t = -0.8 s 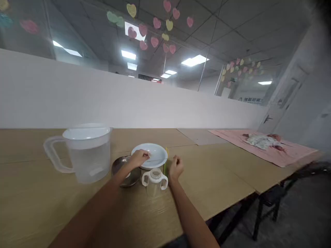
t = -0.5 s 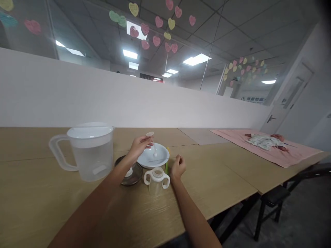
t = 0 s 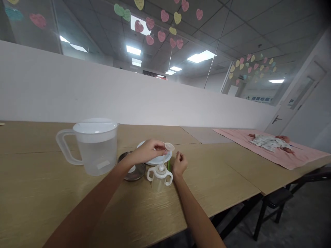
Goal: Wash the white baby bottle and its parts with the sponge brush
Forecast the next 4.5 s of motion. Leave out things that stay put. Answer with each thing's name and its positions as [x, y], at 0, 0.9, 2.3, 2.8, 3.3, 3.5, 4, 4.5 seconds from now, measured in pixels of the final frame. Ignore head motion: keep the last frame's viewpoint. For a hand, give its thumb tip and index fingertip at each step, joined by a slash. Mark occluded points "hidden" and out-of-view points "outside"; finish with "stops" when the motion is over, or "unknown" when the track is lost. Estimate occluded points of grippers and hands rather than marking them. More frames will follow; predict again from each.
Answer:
weighted bottle straw: [166, 156] [161, 172] [161, 172] [161, 172] [161, 172] [161, 172] [161, 172] hidden
white screw ring with nipple: [131, 168] [131, 168] [175, 157] [177, 158] [178, 157] [179, 156] [181, 152] [167, 168]
left hand: [168, 153]/[168, 156] [136, 163]/[133, 162] [165, 161]/[168, 165] [174, 159]/[174, 162] [175, 156]/[172, 158] [175, 152]/[175, 154] [163, 159]/[165, 151] [162, 182]/[161, 166]
right hand: [180, 152]/[177, 155] [177, 153]/[172, 156] [169, 158]/[175, 154] [171, 159]/[179, 155] [171, 157]/[180, 156] [170, 156]/[180, 154] [174, 152]/[182, 147] [162, 172]/[167, 163]

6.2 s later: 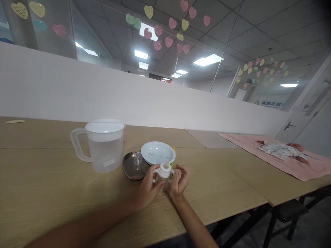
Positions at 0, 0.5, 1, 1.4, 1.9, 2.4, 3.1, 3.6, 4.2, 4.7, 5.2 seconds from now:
clear bottle cap: [138, 160] [138, 160] [138, 160] [138, 160] [138, 160] [138, 160] [135, 157] [134, 154] [158, 159] [161, 165] [161, 165]
left hand: [164, 180]/[162, 167] [163, 181]/[161, 165] [163, 180]/[162, 166] [162, 179]/[161, 165] [161, 179]/[161, 164] [159, 175]/[157, 161] [137, 155]/[138, 151] [139, 154]/[134, 148] [158, 163]/[158, 153] [161, 172]/[160, 157] [160, 171]/[160, 159]
right hand: [176, 173]/[177, 166] [170, 172]/[174, 163] [168, 172]/[167, 166] [166, 172]/[164, 163] [164, 170]/[164, 163] [161, 170]/[163, 163] [160, 171]/[163, 164] [160, 171]/[163, 164] [157, 173]/[167, 158] stops

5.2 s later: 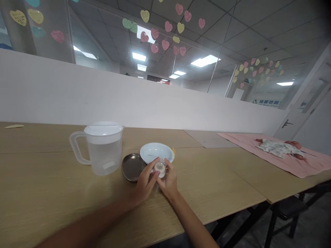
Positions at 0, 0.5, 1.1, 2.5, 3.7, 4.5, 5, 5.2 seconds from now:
baby bottle with white handles: [158, 177] [157, 174] [154, 173] [152, 172] [152, 174] stops
white screw ring with nipple: [160, 169] [158, 170] [156, 167] [154, 164] [155, 165] [155, 164] [165, 154] [174, 149]
clear bottle cap: [160, 166] [160, 165] [156, 164] [166, 156] [153, 158] stops
left hand: [158, 172]/[159, 160] [157, 178]/[156, 162] [157, 178]/[153, 162] [154, 175]/[152, 161] [156, 179]/[154, 161] [156, 178]/[154, 162] [157, 180]/[151, 159] [156, 180]/[152, 160]
right hand: [156, 174]/[165, 159] [160, 167]/[162, 159] [156, 168]/[157, 157] [165, 156]/[165, 149] [156, 171]/[153, 163] [157, 166]/[155, 157] [160, 157]/[164, 151] [167, 151]/[173, 146]

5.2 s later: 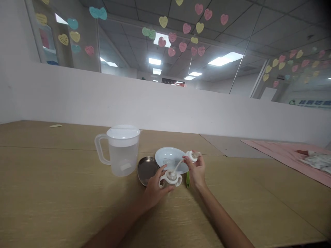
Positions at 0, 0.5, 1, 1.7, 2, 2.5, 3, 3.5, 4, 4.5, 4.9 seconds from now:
weighted bottle straw: [178, 166] [185, 159] [183, 164] hidden hidden hidden hidden hidden hidden hidden hidden
white screw ring with nipple: [192, 156] [198, 156] [195, 161] [184, 165] [185, 162] [187, 160] [188, 160] [186, 160] [189, 158] [184, 162] [183, 166]
right hand: [185, 158]/[191, 153] [193, 155]/[198, 153] [189, 159]/[196, 157] [177, 165]/[183, 162] [179, 163]/[185, 162] [181, 161]/[187, 161] [183, 161]/[189, 158] [183, 161]/[187, 157] [186, 161]/[184, 158] [184, 163]/[182, 157] [183, 167]/[176, 158]

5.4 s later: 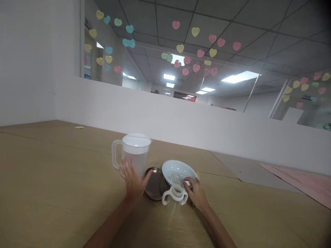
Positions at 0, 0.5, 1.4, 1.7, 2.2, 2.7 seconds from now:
translucent lidded pitcher: [135, 156] [135, 155] [139, 152] [150, 156] [150, 157] [154, 158]
left hand: [150, 170]/[134, 158] [143, 164]/[121, 157] [144, 167]/[127, 154] [148, 169]/[137, 153] [148, 169]/[140, 153] [149, 174]/[138, 153]
right hand: [185, 182]/[183, 181] [185, 183]/[182, 187] [186, 182]/[183, 186] [186, 182]/[183, 186] [190, 182]/[184, 184] [189, 183]/[184, 189]

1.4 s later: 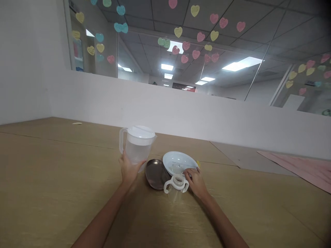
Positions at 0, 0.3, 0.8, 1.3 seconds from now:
translucent lidded pitcher: [139, 145] [149, 149] [149, 149] [153, 150]
left hand: [144, 159]/[126, 148] [148, 162]/[137, 146] [148, 161]/[139, 146] [149, 166]/[137, 146]

